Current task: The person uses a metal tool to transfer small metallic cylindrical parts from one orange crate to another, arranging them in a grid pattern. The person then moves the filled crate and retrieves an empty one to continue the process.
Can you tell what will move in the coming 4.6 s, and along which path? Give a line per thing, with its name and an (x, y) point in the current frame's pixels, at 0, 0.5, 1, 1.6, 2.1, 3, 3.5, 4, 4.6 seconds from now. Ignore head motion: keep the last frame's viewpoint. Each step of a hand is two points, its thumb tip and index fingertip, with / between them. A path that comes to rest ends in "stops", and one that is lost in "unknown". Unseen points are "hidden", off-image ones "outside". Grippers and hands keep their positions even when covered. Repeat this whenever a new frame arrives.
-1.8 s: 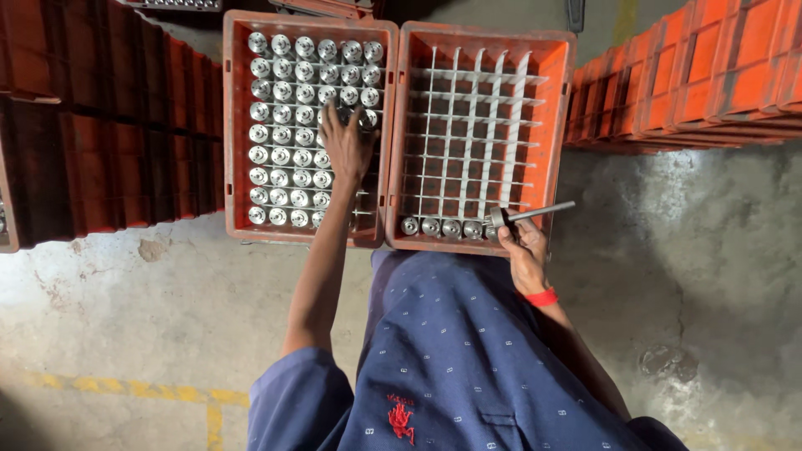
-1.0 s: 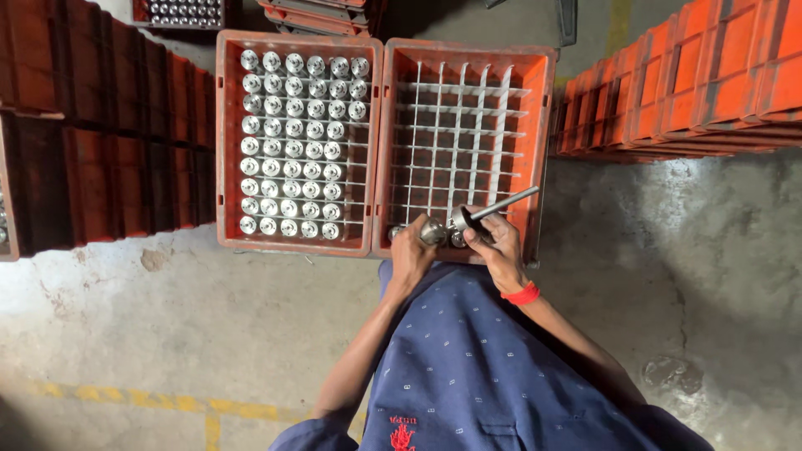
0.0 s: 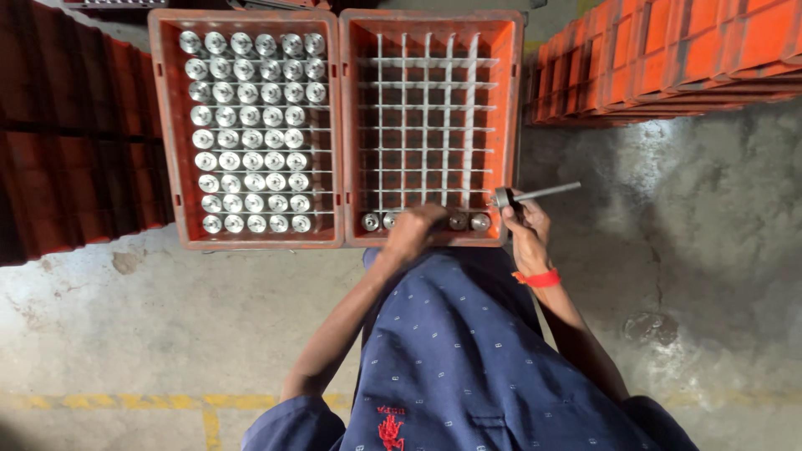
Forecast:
metal gauge tool with rod handle: (530, 195) (501, 208) (476, 196) (460, 195) (505, 185) (498, 217) (464, 206) (491, 179) (492, 210)
shiny metal cylindrical part: (316, 93) (318, 89) (371, 162) (425, 230) (368, 202) stops
shiny metal cylindrical part: (316, 69) (316, 69) (316, 69) (316, 69) (316, 69) (306, 112) (425, 229) (393, 209) (389, 199)
left hand: (435, 230)/(447, 212) (329, 90)/(315, 66) (401, 159)/(386, 172) (435, 241)/(424, 219) (363, 220)/(373, 196) (281, 114)/(297, 100) (438, 242)/(429, 225) (403, 222)/(392, 197) (317, 88)/(309, 70)
right hand: (503, 210)/(507, 190) (479, 224)/(483, 206) (451, 218)/(455, 197) (445, 224)/(441, 201) (479, 202)/(482, 183) (472, 233)/(475, 213) (441, 235)/(440, 206) (466, 200)/(468, 178) (467, 225)/(471, 206)

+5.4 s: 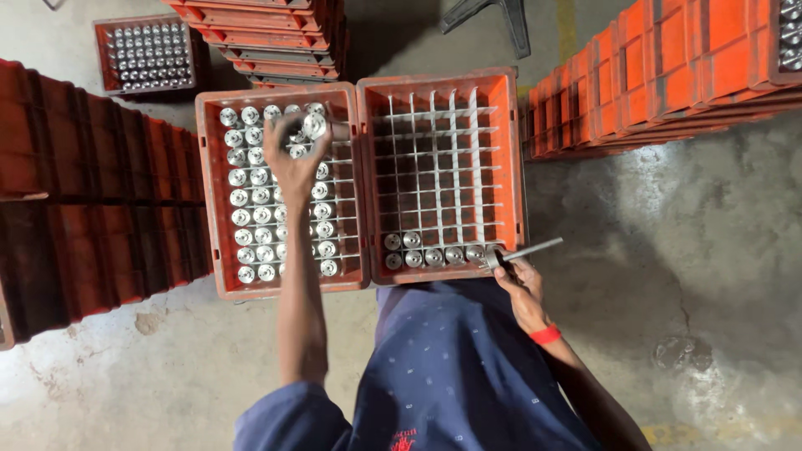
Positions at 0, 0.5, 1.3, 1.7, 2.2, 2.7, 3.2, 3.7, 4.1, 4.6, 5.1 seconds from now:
metal gauge tool with rod handle: (518, 253) (480, 228) (508, 225) (487, 236) (473, 237) (491, 251) (536, 217) (499, 237) (483, 238) (490, 226) (516, 239)
shiny metal cylindrical part: (316, 127) (443, 260) (432, 238) stops
shiny metal cylindrical part: (327, 248) (327, 248) (327, 248) (326, 250) (343, 237) (461, 271) (453, 239) stops
shiny metal cylindrical part: (328, 267) (328, 267) (328, 267) (328, 267) (328, 267) (328, 267) (328, 267) (328, 267) (311, 273) (446, 255) (474, 261)
left hand: (330, 130)/(308, 116) (450, 271)/(441, 255) (416, 268)/(424, 250) (336, 250)/(316, 237) (370, 230)/(361, 224) (468, 284)/(459, 268) (440, 266)/(454, 237) (332, 271)/(315, 256) (323, 285)/(307, 272) (455, 263)/(445, 243) (483, 275)/(476, 252)
right hand: (494, 268)/(496, 250) (460, 258)/(457, 234) (487, 244)/(488, 227) (467, 254)/(467, 237) (453, 259)/(452, 241) (476, 275)/(471, 250) (513, 232)/(513, 217) (479, 255)/(478, 237) (466, 258)/(463, 241) (473, 249)/(471, 229) (498, 264)/(496, 240)

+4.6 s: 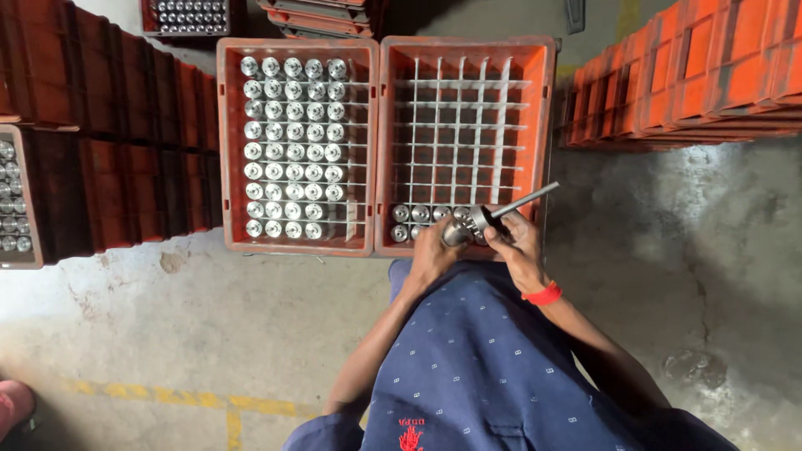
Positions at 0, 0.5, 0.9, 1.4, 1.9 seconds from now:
metal gauge tool with rod handle: (506, 209) (532, 226) (562, 202) (552, 216) (510, 206)
shiny metal cylindrical part: (456, 234) (485, 244) (478, 228) hidden hidden
left hand: (465, 243)/(458, 222) (492, 259)/(489, 235) (480, 248)/(475, 212) (401, 224)/(408, 202) (349, 198)/(330, 184)
right hand: (485, 231)/(486, 210) (508, 250)/(511, 225) (534, 213)/(531, 203) (527, 229)/(531, 214) (485, 224)/(488, 205)

